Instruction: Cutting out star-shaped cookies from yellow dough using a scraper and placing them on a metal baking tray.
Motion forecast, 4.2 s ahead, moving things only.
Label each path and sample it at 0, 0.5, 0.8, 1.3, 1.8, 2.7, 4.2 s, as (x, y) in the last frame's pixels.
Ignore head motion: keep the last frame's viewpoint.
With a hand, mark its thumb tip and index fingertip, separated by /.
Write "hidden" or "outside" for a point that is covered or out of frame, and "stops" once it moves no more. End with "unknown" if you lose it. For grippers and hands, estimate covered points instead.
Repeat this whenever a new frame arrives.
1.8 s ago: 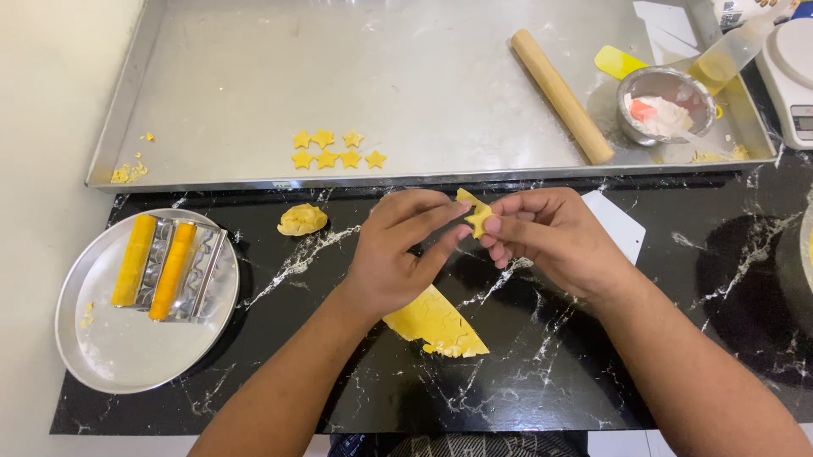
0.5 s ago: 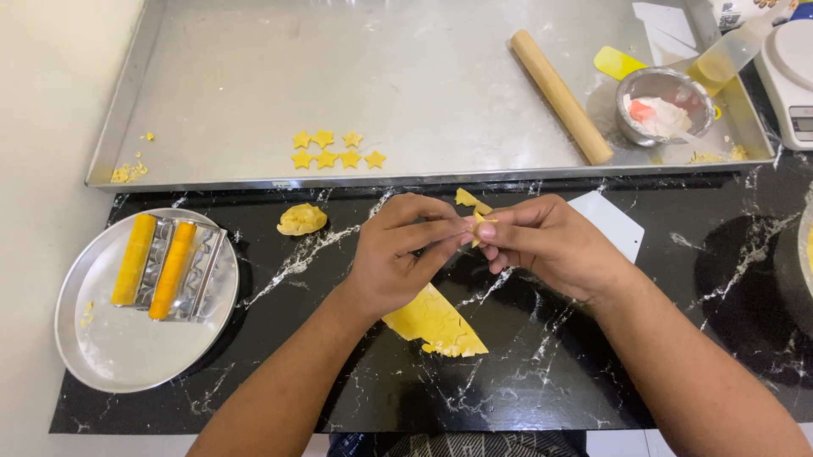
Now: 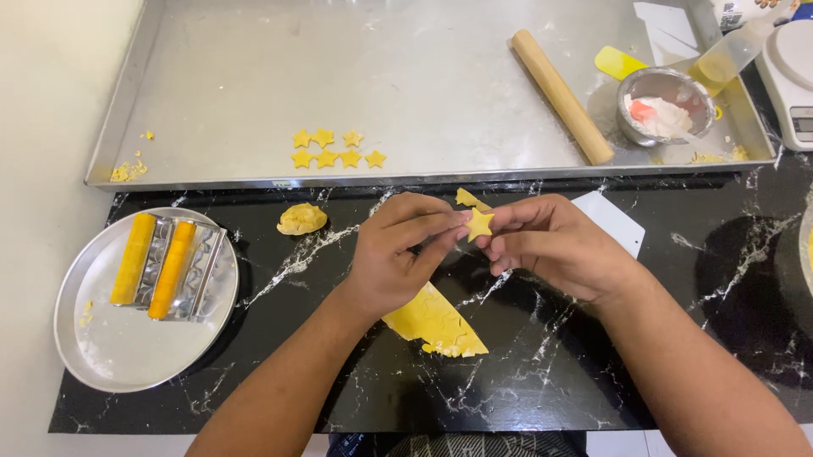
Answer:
star-shaped dough cookie: (479, 225) (479, 230) (475, 223) (471, 213) (474, 218) (383, 136) (379, 138)
left hand: (460, 234)/(464, 218) (462, 237)/(466, 219) (458, 224)/(461, 212) (459, 222)/(458, 212) (457, 220)/(467, 218) (381, 133)/(376, 125) (350, 135)/(350, 131)
right hand: (502, 239)/(482, 227) (494, 218)/(475, 226) (486, 219)/(472, 226) (477, 230)/(472, 233) (478, 236)/(469, 235) (468, 225)/(466, 209) (469, 228)/(465, 212)

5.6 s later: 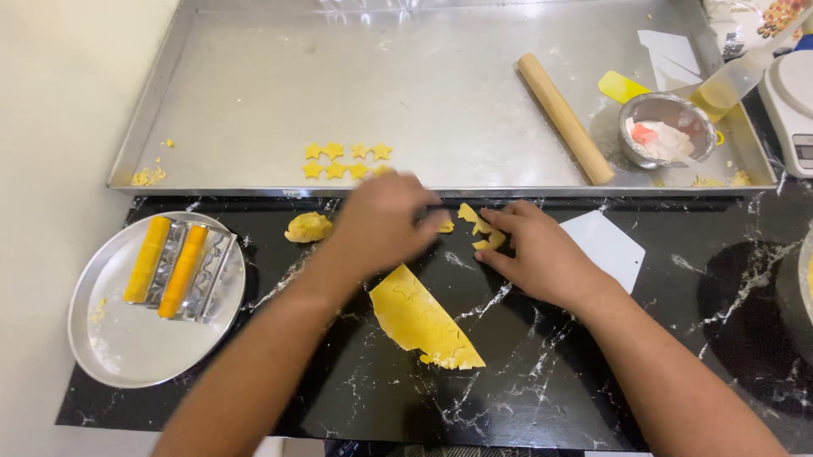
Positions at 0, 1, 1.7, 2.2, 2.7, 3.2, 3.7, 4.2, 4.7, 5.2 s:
notched yellow dough scrap: (481, 226) (479, 235) (510, 231) (502, 238) hidden hidden hidden hidden hidden hidden
yellow dough lump: (307, 227) (307, 227) (295, 233) (406, 234) (517, 245) (515, 235) (507, 234) (500, 233) (493, 232) (516, 254)
left hand: (442, 220)/(433, 203) (466, 212)/(476, 201) (410, 220)/(380, 212) (417, 249)/(410, 228) (519, 275)/(524, 199) (523, 278)/(484, 169) (527, 247)/(510, 217) (529, 244)/(494, 246) (461, 235)/(466, 176) (497, 233)/(486, 207)
right hand: (481, 257)/(482, 211) (475, 221)/(480, 202) (507, 196)/(488, 208) (508, 189)/(492, 216) (538, 168)/(474, 202) (511, 175)/(510, 215) (580, 190)/(463, 199) (554, 187)/(449, 198) (505, 192)/(481, 210) (515, 184)/(521, 234)

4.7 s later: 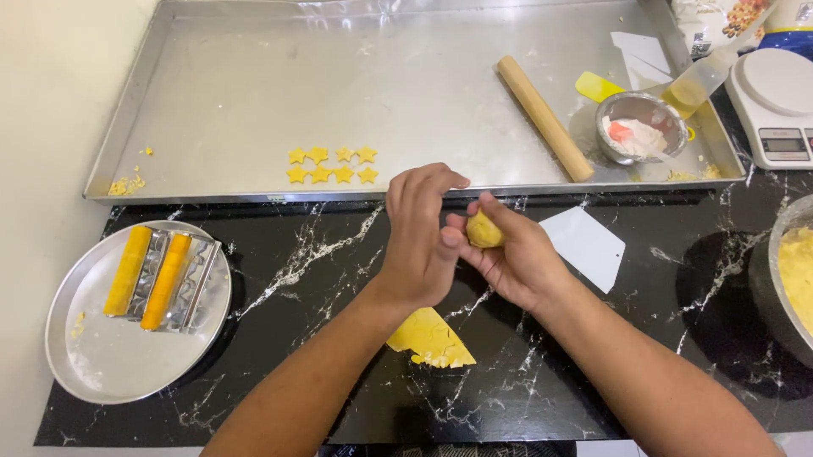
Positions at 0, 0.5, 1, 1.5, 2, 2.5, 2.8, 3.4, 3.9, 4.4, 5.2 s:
yellow dough lump: (484, 230) (508, 250) (475, 235) (441, 219) (488, 215) (487, 223) (490, 212) (420, 208) (360, 205) (341, 218) (313, 238)
white plastic dough scraper: (587, 246) (587, 246) (587, 246) (587, 246) (587, 246) (587, 246) (587, 246) (587, 246) (587, 246) (587, 246) (534, 245)
left hand: (455, 232)/(457, 176) (489, 231)/(477, 206) (486, 222)/(466, 202) (416, 171)/(449, 211) (482, 212)/(493, 193) (477, 229)/(481, 185) (486, 238)/(473, 178) (458, 204)/(445, 205) (383, 185)/(354, 192) (356, 207)/(337, 206) (402, 283)/(397, 263)
right hand: (493, 191)/(471, 209) (503, 183)/(510, 231) (572, 184)/(476, 175) (467, 220)/(469, 175) (481, 207)/(470, 179) (489, 203)/(465, 186) (487, 195)/(469, 193) (547, 171)/(434, 203) (509, 186)/(476, 188) (474, 220)/(465, 209) (526, 253)/(537, 218)

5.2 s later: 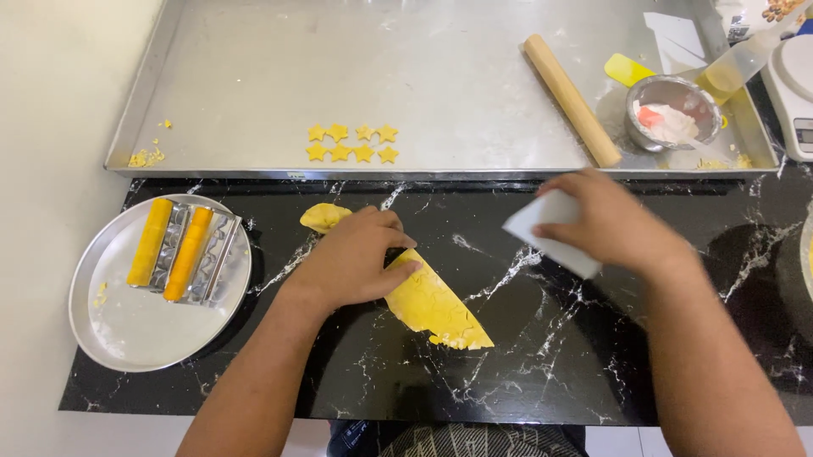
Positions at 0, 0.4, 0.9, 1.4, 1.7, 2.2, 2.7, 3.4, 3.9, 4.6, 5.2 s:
flat yellow dough sheet: (432, 303) (430, 303) (429, 303) (435, 307) (434, 312) (468, 313) (465, 250) (470, 249) (468, 253) (472, 255) (485, 260)
white plastic dough scraper: (551, 232) (467, 235) (451, 244) (475, 220) (450, 240) (528, 308) (569, 226) (626, 230) (633, 239) stops
orange-tipped pastry brush: (675, 133) (675, 133) (675, 133) (675, 133) (675, 133) (675, 133) (675, 133) (675, 133) (675, 133) (702, 112) (742, 91)
left hand: (414, 269)/(409, 248) (404, 264)/(414, 250) (398, 262)/(402, 241) (418, 277)/(412, 260) (420, 282)/(414, 273) (465, 281)/(474, 272) (444, 223)/(441, 199) (442, 212)/(441, 207) (440, 215)/(437, 204) (447, 226)/(443, 214) (458, 253)/(462, 243)
right hand: (542, 241)/(555, 205) (462, 233)/(468, 187) (442, 247)/(435, 202) (475, 216)/(483, 204) (443, 233)/(445, 218) (511, 312)/(493, 294) (554, 221)/(572, 212) (612, 226)/(632, 207) (701, 156)/(745, 173) (724, 97)/(720, 96) outside/(766, 108)

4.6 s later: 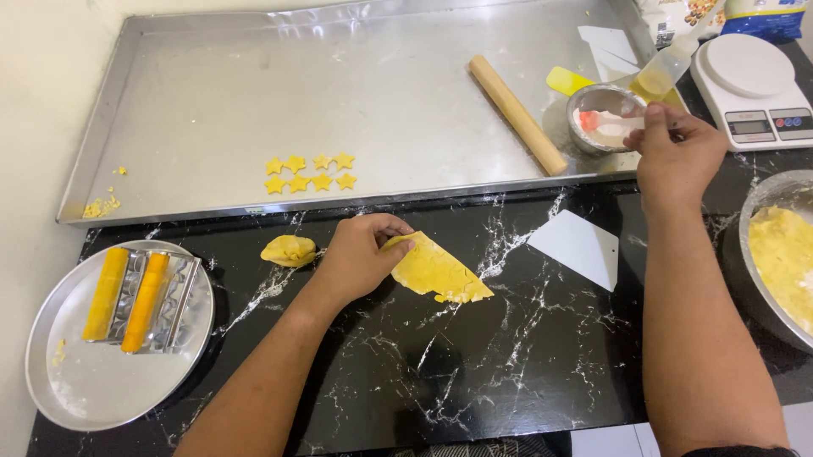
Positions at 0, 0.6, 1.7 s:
orange-tipped pastry brush: (629, 123) (659, 104) (483, 172)
left hand: (411, 244)/(407, 233) (420, 270)/(424, 260) (410, 245)/(409, 236)
right hand: (650, 108)/(648, 107) (727, 101)/(687, 116) (533, 133)/(510, 151)

